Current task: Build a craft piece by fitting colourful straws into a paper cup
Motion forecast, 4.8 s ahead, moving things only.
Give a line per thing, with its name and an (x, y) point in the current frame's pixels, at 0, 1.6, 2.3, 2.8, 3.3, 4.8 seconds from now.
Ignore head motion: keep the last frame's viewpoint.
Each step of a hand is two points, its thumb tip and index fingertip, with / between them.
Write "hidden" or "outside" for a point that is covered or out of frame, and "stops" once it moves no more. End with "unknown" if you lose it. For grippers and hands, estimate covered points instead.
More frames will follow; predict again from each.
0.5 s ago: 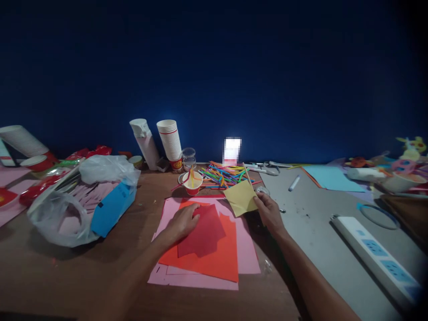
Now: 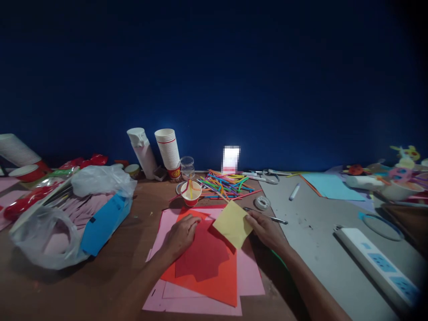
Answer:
yellow paper flag on a thin stick: (233, 224) (227, 250) stops
dark red cut paper sheet: (205, 252) (195, 263) (176, 252) (182, 247) (180, 251) (201, 256)
clear tape roll: (262, 203) (262, 203) (262, 203) (262, 203) (262, 203) (250, 210)
left hand: (196, 223)/(202, 222) (197, 234)/(196, 230) (179, 230)/(185, 222) (183, 226)/(184, 222) (180, 228)/(182, 222) outside/(218, 282)
right hand: (247, 218)/(246, 226) (235, 234)/(231, 234) (234, 232)/(229, 230) (244, 223)/(242, 221) (249, 225)/(249, 226) (249, 215)/(255, 198)

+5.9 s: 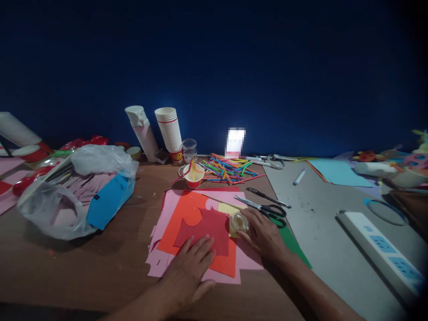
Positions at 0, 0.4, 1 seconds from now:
clear tape roll: (239, 223) (235, 226) (221, 234)
left hand: (210, 281)/(217, 253) (221, 273)/(224, 250) (177, 203)/(173, 210)
right hand: (242, 229)/(239, 212) (238, 232)/(234, 217) (226, 246)/(217, 229)

